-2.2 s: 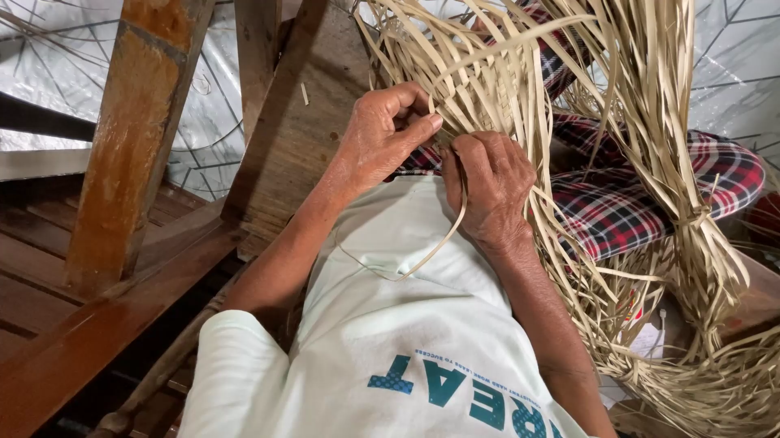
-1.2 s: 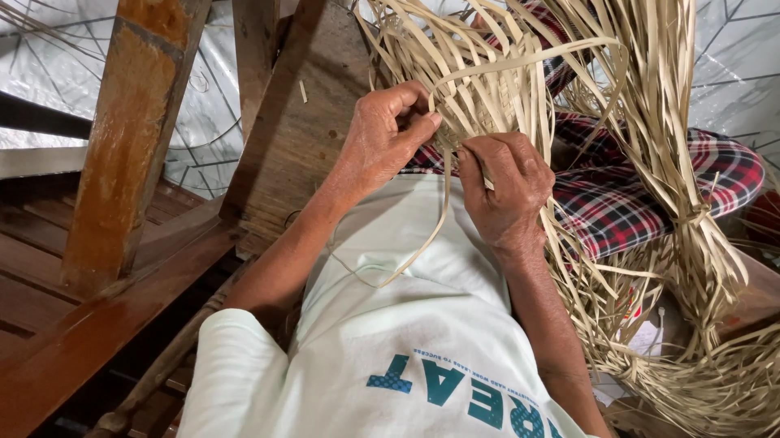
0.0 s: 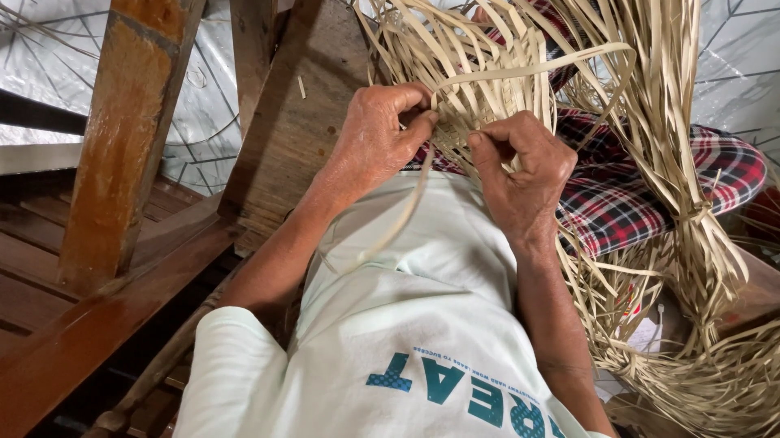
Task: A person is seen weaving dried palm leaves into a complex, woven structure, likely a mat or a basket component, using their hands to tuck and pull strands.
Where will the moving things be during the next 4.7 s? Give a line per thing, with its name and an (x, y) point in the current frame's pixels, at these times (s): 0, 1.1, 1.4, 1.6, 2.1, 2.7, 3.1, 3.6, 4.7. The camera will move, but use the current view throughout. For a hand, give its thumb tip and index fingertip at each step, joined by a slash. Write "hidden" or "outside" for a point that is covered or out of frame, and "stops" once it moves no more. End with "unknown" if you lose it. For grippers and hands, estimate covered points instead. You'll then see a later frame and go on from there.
partly woven palm leaf piece: (481, 97) (485, 96) (487, 96) (484, 96) (491, 109) (486, 104) (482, 102) (480, 106) (500, 105)
left hand: (433, 120)/(426, 133) (428, 111)/(438, 119) (436, 115)/(437, 121) (429, 109)/(435, 120) (425, 109)/(428, 118) (416, 110)/(420, 114) (417, 112)/(420, 118) (416, 110)/(417, 107) (524, 26)/(496, 46)
right hand: (475, 135)/(478, 141) (453, 149)/(445, 137) (452, 147)/(444, 135) (450, 150)/(443, 136) (530, 131)/(545, 98) (461, 150)/(478, 120) (491, 139)/(481, 114) (527, 97)/(524, 103) outside

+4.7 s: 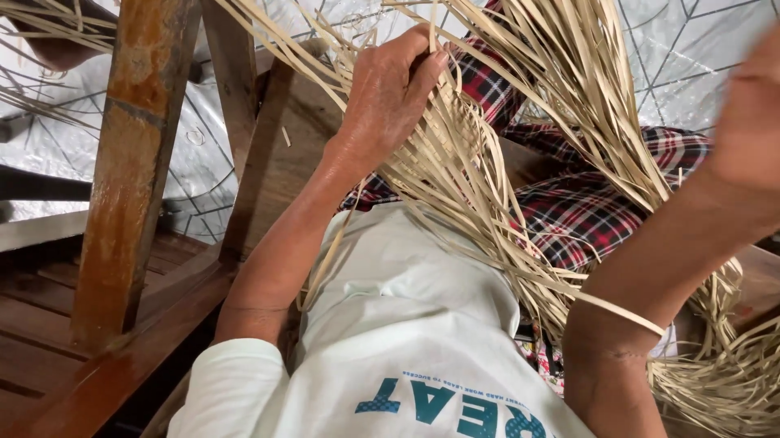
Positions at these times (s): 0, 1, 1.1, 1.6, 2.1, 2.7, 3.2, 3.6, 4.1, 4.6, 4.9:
partly woven palm leaf piece: (439, 128) (431, 132) (428, 133) (421, 131) (418, 132) (416, 134) stops
left hand: (445, 58)/(424, 78) (431, 71)/(437, 69) (431, 71)/(429, 76) (431, 70)/(432, 76) (425, 66)/(419, 77) (420, 78)/(417, 79) (427, 100)/(421, 90) (420, 77)/(418, 85) (417, 85)/(419, 91) (418, 70)/(408, 87) (417, 67)/(417, 75)
right hand: (688, 48)/(656, 24) (470, 124)/(474, 119) (452, 150)/(453, 142) (432, 164)/(429, 157) (432, 167)/(428, 157) (429, 163)/(425, 155) (431, 162)/(427, 155) (428, 163)/(426, 153) (426, 163)/(425, 153) (427, 154)/(424, 149) (427, 156)/(424, 148)

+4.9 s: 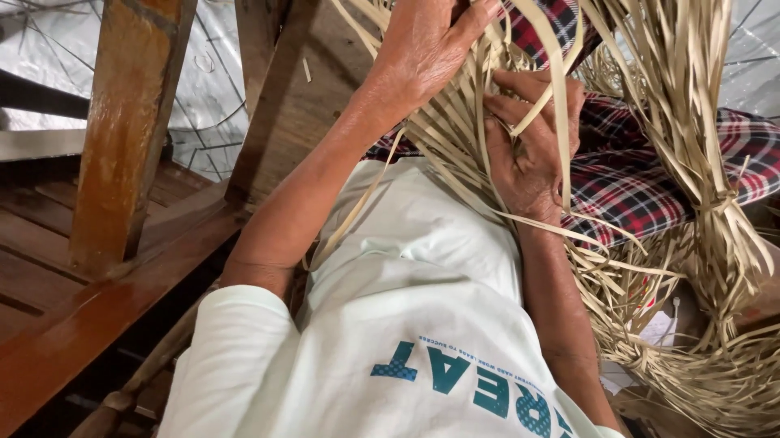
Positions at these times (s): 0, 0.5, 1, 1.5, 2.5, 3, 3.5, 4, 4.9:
partly woven palm leaf piece: (470, 88) (467, 82) (465, 83) (462, 82) (472, 89) (469, 95) (488, 99) (476, 103) (470, 97)
left hand: (497, 0)/(489, 13) (485, 6)/(484, 3) (482, 10)/(476, 14) outside (483, 22)/(466, 36) (483, 50)/(464, 62) (481, 50)/(460, 61) (481, 32)/(476, 61) (465, 9)/(449, 38)
right hand: (482, 114)/(481, 104) (479, 118)/(478, 102) (481, 119)/(479, 104) (483, 118)/(485, 106) (484, 126)/(484, 106) (477, 126)/(477, 110) (653, 205)/(704, 180) (759, 181)/(693, 184) (500, 109)/(500, 83)

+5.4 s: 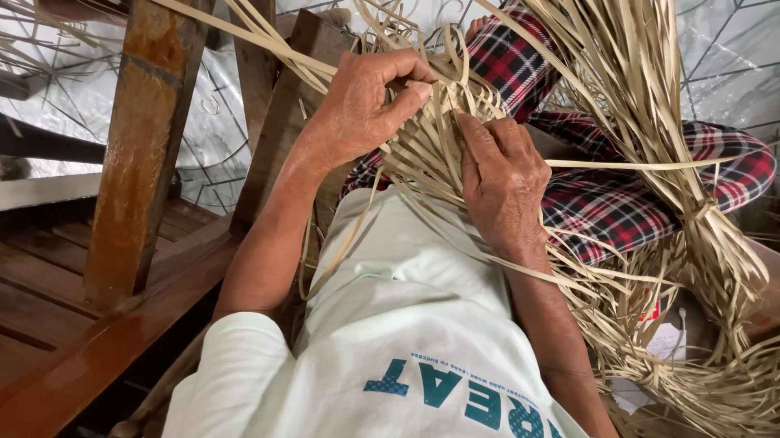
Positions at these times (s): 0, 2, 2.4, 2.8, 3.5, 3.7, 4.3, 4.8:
partly woven palm leaf piece: (439, 124) (458, 128) (452, 127) (451, 129) (453, 125) (454, 125) (458, 123) (465, 123)
left hand: (422, 96)/(426, 89) (452, 80)/(428, 117) (445, 89)/(440, 105) (445, 90)/(433, 111) (443, 78)/(407, 80) (451, 78)/(426, 75) (443, 68)/(420, 81) (464, 73)/(450, 84)
right hand: (463, 139)/(462, 111) outside (465, 72)/(466, 80) (469, 67)/(471, 45) (493, 161)/(491, 179) (487, 163)/(480, 155) (482, 172)/(477, 165) (484, 172)/(475, 161)

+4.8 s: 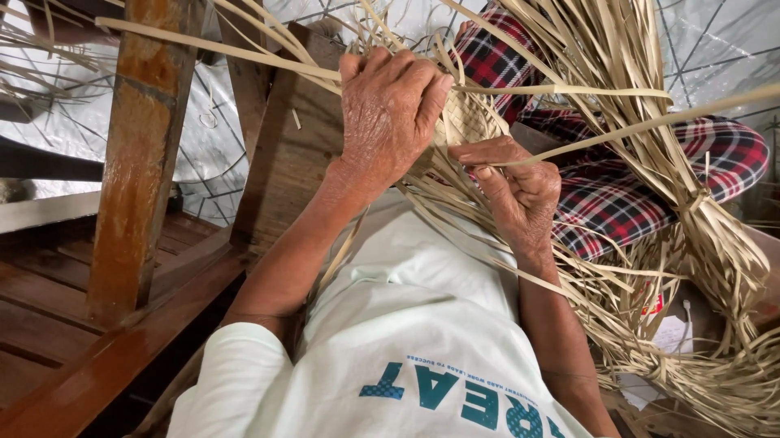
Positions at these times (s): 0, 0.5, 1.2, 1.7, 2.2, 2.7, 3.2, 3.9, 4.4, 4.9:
partly woven palm leaf piece: (451, 124) (453, 131) (451, 133) (449, 131) (448, 128) (430, 120) (441, 112) (434, 111) (429, 107) (428, 107)
left hand: (447, 75)/(434, 86) (440, 97)/(441, 105) (426, 112)/(445, 108) (432, 102)/(439, 109) (443, 93)/(439, 105) (360, 100)/(359, 115) (386, 162)/(386, 157) (394, 131)/(391, 144) (371, 116)/(384, 148) (369, 116)/(373, 145)
right hand: (473, 172)/(463, 161) (586, 170)/(574, 173) (456, 98)/(485, 57) (443, 159)/(446, 139) (453, 150)/(454, 137) (463, 128)/(460, 122) (470, 120)/(466, 111) (470, 118)/(461, 112) stops

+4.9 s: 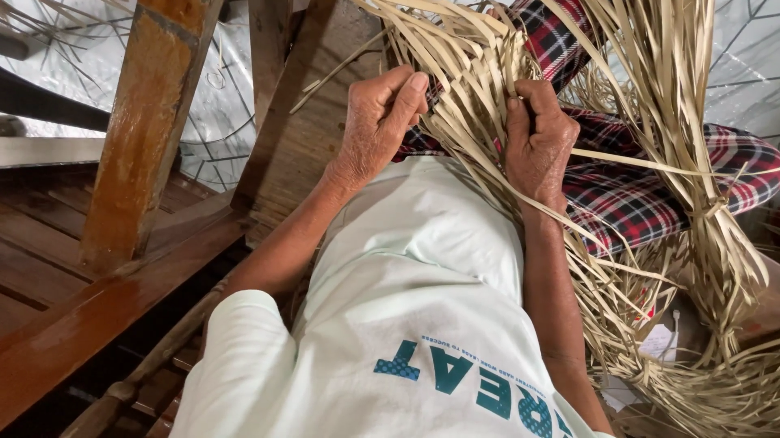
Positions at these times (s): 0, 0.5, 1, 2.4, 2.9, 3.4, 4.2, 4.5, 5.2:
partly woven palm leaf piece: (480, 83) (486, 83) (485, 86) (472, 74) (475, 79) (469, 56) (457, 58) (455, 55) (447, 58)
left hand: (424, 82)/(418, 115) (432, 120)/(417, 119) (433, 108)/(418, 117) (434, 45)/(444, 58) (438, 53)/(447, 63) (432, 3)/(429, 37) outside outside (347, 33)/(390, 28)
right hand: (513, 98)/(510, 90) (514, 98)/(512, 86) (511, 104)/(511, 90) (625, 86)/(638, 66) (563, 145)/(615, 58) (471, 173)/(530, 91) (471, 170)/(518, 96) (469, 172)/(512, 101) (468, 166)/(511, 87)

